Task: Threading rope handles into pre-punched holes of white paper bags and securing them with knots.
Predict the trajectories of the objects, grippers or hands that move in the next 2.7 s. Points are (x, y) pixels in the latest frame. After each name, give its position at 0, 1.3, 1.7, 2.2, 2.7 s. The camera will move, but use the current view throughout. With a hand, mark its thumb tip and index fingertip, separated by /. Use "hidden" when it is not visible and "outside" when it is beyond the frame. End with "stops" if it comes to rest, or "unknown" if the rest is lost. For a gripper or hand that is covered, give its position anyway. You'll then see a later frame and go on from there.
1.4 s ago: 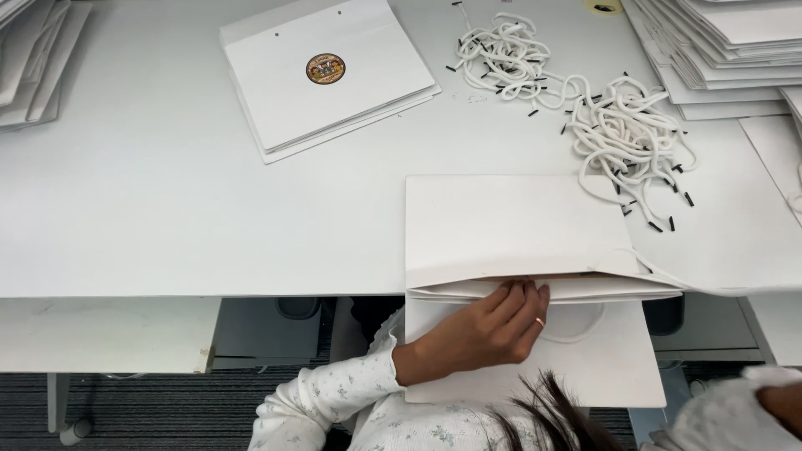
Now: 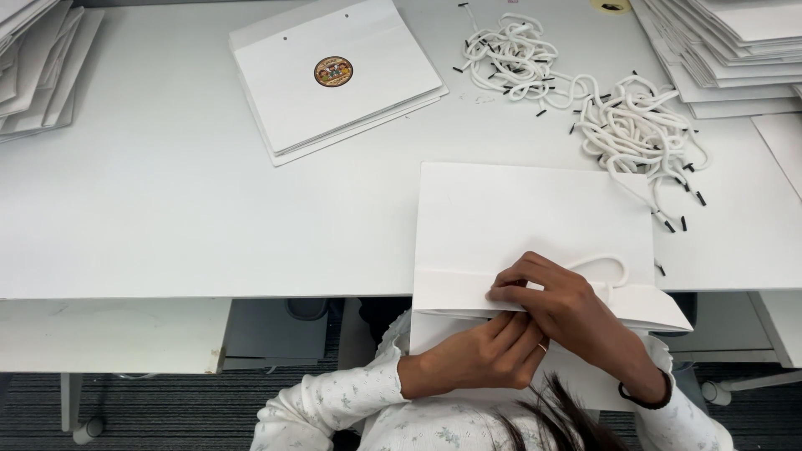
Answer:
left hand: (527, 332)/(518, 327) (529, 328)/(516, 323) (534, 328)/(521, 320) (533, 324)/(526, 315) (517, 313)/(516, 309)
right hand: (515, 302)/(495, 296) (511, 305)/(493, 284) (510, 297)/(502, 281) (515, 290)/(511, 277) (514, 292)/(512, 275)

